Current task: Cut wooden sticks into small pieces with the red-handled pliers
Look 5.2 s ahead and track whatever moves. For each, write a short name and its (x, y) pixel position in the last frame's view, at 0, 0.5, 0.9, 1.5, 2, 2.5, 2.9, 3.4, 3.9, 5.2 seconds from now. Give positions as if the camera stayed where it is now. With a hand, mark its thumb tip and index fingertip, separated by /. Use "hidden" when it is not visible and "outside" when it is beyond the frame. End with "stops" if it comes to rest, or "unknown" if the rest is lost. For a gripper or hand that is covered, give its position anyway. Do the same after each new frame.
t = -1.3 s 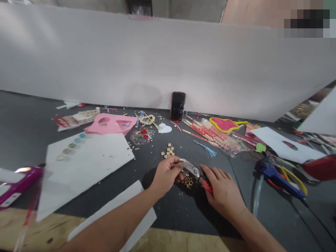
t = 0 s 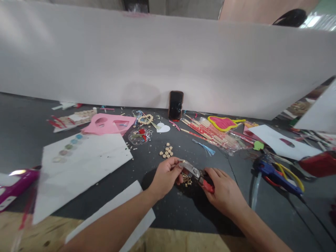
red-handled pliers: (198, 176) (198, 171) (206, 165) (210, 170) (210, 170) (210, 170) (210, 170) (203, 164) (204, 164) (225, 163)
short wooden stick: (180, 162) (178, 159) (181, 162) (181, 163) (181, 163) (178, 160) (175, 156) (175, 156) (174, 157) (176, 159)
blue glue gun: (274, 174) (274, 174) (274, 174) (270, 171) (286, 178) (301, 186) (293, 180) stops
left hand: (184, 164)/(185, 167) (183, 161)/(183, 164) (183, 161)/(182, 164) (183, 163)/(183, 166) (183, 163)/(182, 166) (180, 159)/(181, 163) (177, 156)/(178, 159) (177, 156)/(178, 158) (178, 157)/(178, 155) (182, 162)/(179, 159)
right hand: (205, 182)/(203, 174) (206, 179)/(204, 171) (206, 175)/(212, 161) (251, 178)/(251, 181) (265, 168)/(264, 168) (258, 161)/(256, 162) (198, 174)/(195, 176) (211, 167)/(206, 169) (213, 168)/(212, 168) (232, 173)/(225, 169)

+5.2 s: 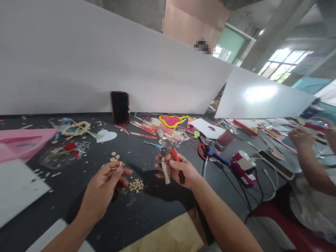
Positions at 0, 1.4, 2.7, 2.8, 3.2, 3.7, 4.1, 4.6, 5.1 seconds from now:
red-handled pliers: (167, 154) (147, 171) (149, 176) stops
left hand: (126, 166)/(124, 165) (125, 164)/(128, 166) (127, 169)/(130, 171) (127, 168)/(129, 171) (127, 168)/(128, 169) (128, 169)/(130, 171) stops
right hand: (169, 162)/(167, 160) (156, 177)/(148, 174) (152, 182)/(151, 171) (152, 182)/(150, 170) (153, 179)/(149, 165) (152, 180)/(147, 164) (155, 182)/(149, 171) (154, 178)/(148, 166) (154, 178)/(148, 166)

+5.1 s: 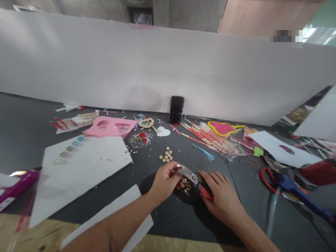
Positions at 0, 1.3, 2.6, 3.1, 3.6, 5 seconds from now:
red-handled pliers: (197, 181) (198, 181) (198, 180) (198, 180) (200, 179) (205, 174)
left hand: (184, 171)/(184, 172) (184, 171)/(184, 172) (184, 169)/(183, 171) (185, 169)/(184, 172) (182, 166)/(183, 166) (151, 126)/(151, 127)
right hand: (204, 189)/(197, 173) (206, 189)/(197, 170) (206, 188)/(199, 171) (205, 187)/(201, 169) (206, 186)/(203, 174) (210, 182)/(207, 169)

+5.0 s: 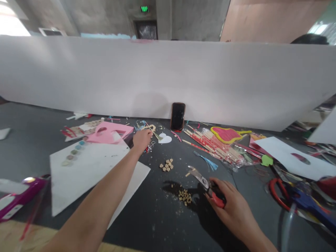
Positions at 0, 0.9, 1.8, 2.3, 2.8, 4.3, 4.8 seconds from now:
red-handled pliers: (207, 186) (203, 189) (202, 190) (202, 190) (203, 189) (197, 194) (203, 188)
thin wooden stick: hidden hidden hidden (146, 129) (150, 147) (176, 181) (165, 169)
left hand: (152, 134)/(152, 134) (148, 135)/(151, 131) (148, 137)/(152, 134) (143, 131)/(149, 127) (150, 148)/(154, 144) (181, 183)/(182, 182) (169, 171)/(173, 164)
right hand: (212, 195)/(209, 180) (211, 198)/(206, 181) (212, 199)/(205, 182) (210, 198)/(205, 182) (209, 197)/(207, 183) (205, 202)/(200, 184) (207, 197)/(205, 182)

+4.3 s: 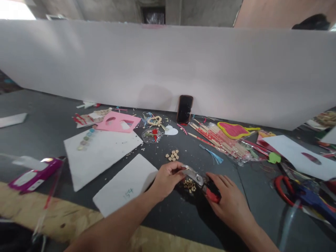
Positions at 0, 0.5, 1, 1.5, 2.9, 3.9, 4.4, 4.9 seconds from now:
red-handled pliers: (202, 183) (208, 179) (208, 180) (208, 180) (202, 185) stops
thin wooden stick: (182, 169) (173, 157) (179, 161) (186, 164) (185, 169) stops
small white sheet: (126, 186) (126, 186) (125, 199) (123, 204) stops
left hand: (187, 172)/(188, 171) (177, 159)/(181, 154) (145, 171)/(149, 174) (190, 171)/(192, 161) (188, 170)/(187, 176) (189, 174)/(190, 176) (189, 172)/(189, 173) (190, 173)/(190, 176)

